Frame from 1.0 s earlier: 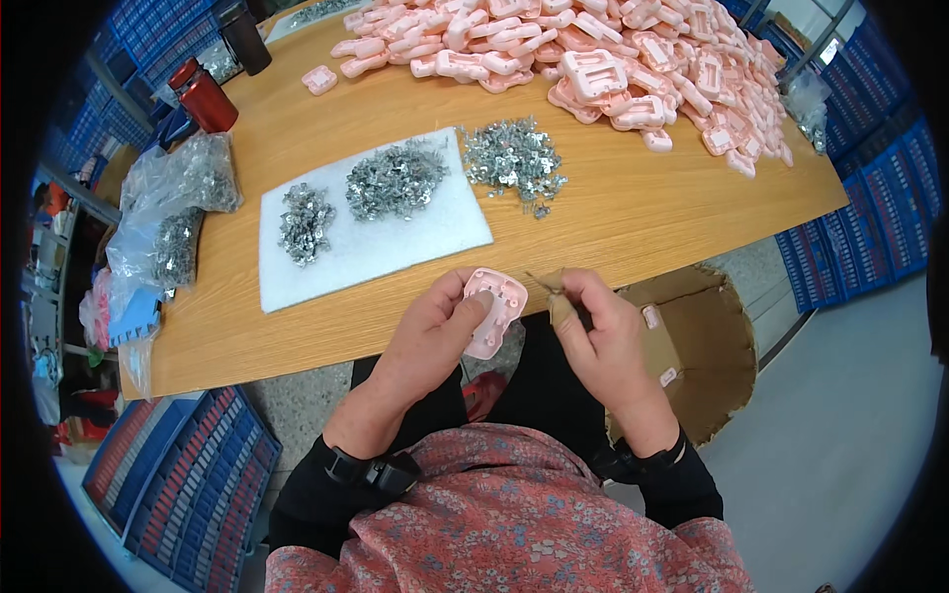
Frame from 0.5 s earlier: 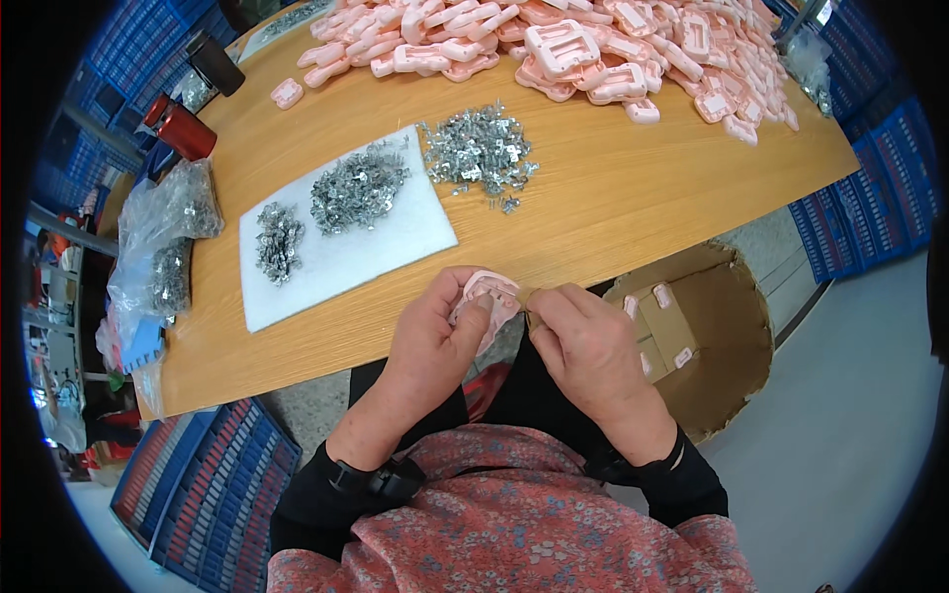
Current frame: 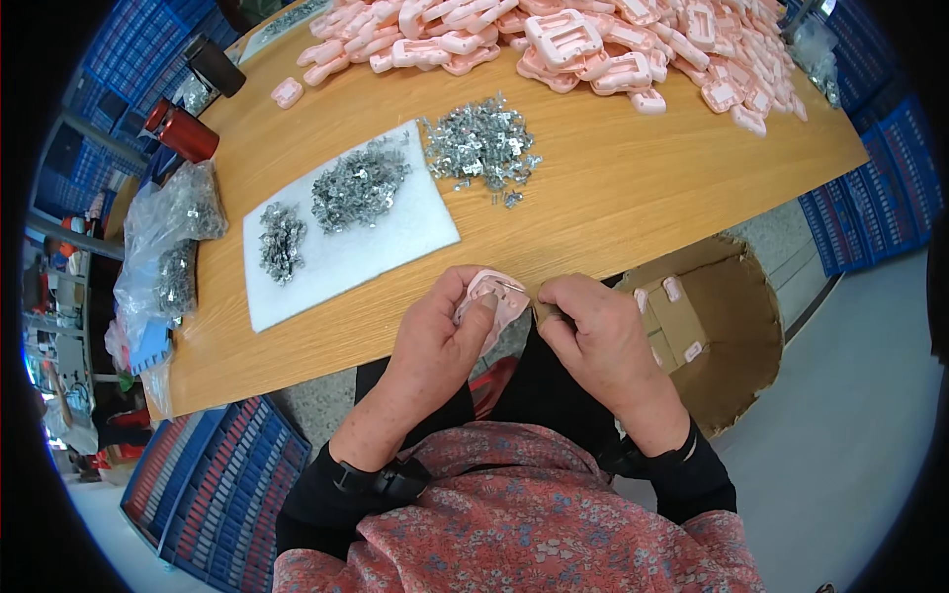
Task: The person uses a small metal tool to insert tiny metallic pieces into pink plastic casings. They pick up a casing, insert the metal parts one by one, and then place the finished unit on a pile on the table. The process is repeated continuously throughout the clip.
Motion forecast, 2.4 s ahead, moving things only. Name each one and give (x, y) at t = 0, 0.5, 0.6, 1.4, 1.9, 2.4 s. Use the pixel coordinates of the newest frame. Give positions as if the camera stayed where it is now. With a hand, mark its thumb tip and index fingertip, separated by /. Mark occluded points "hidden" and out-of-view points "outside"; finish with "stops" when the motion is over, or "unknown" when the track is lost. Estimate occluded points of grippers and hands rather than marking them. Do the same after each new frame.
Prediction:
pink plastic casing: (492, 308) (496, 311) (495, 311) (521, 314) (692, 334) hidden
small metal tool: (532, 301) (542, 301) (545, 301) (571, 273) (735, 308) (691, 232)
left hand: (490, 296)/(499, 287) (494, 299)/(500, 289) (493, 299)/(500, 290) (528, 296)/(544, 270) (494, 244)/(497, 214) (304, 93)/(305, 83)
right hand: (547, 314)/(547, 298) (555, 313)/(553, 297) (556, 313)/(554, 295) (571, 293)/(564, 282) (731, 317)/(725, 320) (689, 243)/(679, 243)

